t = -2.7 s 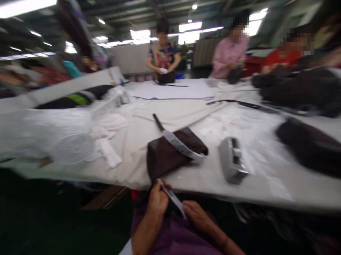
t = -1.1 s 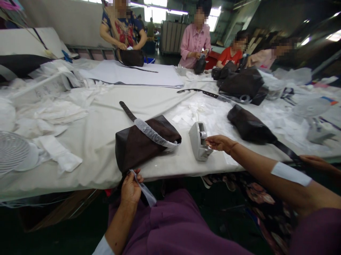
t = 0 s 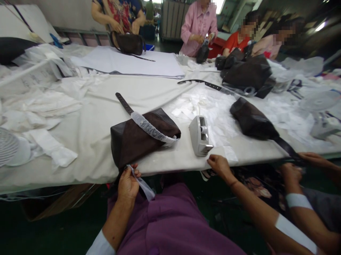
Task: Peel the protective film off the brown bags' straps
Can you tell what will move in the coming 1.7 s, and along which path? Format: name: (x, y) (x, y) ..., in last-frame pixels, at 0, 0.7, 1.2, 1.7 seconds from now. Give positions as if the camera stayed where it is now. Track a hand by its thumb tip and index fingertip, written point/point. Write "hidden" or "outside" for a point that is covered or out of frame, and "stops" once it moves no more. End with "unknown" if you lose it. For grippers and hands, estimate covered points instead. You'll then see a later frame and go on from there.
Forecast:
strip of translucent protective film: (144, 186) (123, 178) stops
left hand: (131, 167)/(130, 169) (123, 176)/(127, 178) (121, 179)/(125, 176) (119, 177)/(122, 182)
right hand: (207, 161)/(210, 164) (121, 179)/(127, 180) (121, 177)/(130, 178) (122, 175)/(129, 179)

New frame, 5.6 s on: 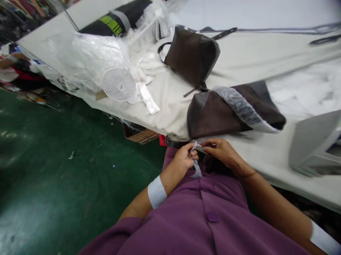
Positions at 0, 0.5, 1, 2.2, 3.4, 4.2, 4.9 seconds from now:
strip of translucent protective film: (196, 159) (197, 161) (194, 160) (212, 164) (199, 145) (206, 145) (216, 167)
left hand: (195, 144)/(193, 146) (198, 146)/(195, 146) (196, 146)/(193, 147) (190, 149)/(196, 150) (193, 146)/(191, 147) (203, 153)/(211, 143) (197, 150)/(197, 149)

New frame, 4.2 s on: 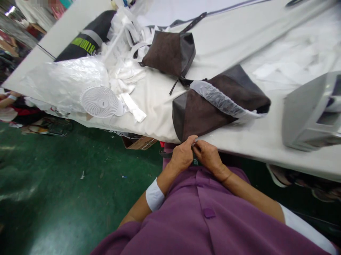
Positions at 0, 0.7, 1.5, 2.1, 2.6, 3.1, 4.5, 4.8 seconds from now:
brown bag with film-wrapped strap: (217, 101) (217, 101) (217, 101) (217, 101) (217, 101) (217, 101) (211, 110) (202, 112)
strip of translucent protective film: (194, 142) (207, 163) (205, 161) (192, 145) (196, 146) (195, 147) hidden hidden
left hand: (191, 151)/(197, 140) (187, 149)/(188, 148) (186, 150)/(184, 152) (191, 147)/(193, 151) (193, 149)/(198, 144) (191, 158)/(193, 155) (181, 147)/(180, 146) (191, 131)/(180, 124)
right hand: (195, 147)/(195, 148) (191, 146)/(194, 148) (191, 148)/(195, 150) (195, 146)/(197, 151) (198, 147)/(198, 151) (197, 151)/(194, 147) (223, 135)/(218, 131) (243, 110)/(268, 75)

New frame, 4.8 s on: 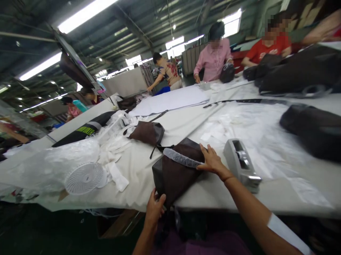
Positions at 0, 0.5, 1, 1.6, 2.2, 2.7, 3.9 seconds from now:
brown bag with film-wrapped strap: (178, 170) (172, 171) (260, 99) stops
brown bag with buckle strap: (148, 133) (148, 133) (148, 133) (152, 133) (146, 140) (136, 151) (144, 179)
left hand: (165, 194)/(158, 187) (170, 195)/(164, 189) (196, 122)/(192, 114) (156, 129)/(161, 123) (147, 129)/(147, 130) unknown
right hand: (199, 167)/(202, 145) (194, 148)/(192, 133) (197, 143)/(196, 131) (196, 181)/(194, 168) (193, 178)/(193, 166) (174, 156)/(162, 157) unknown

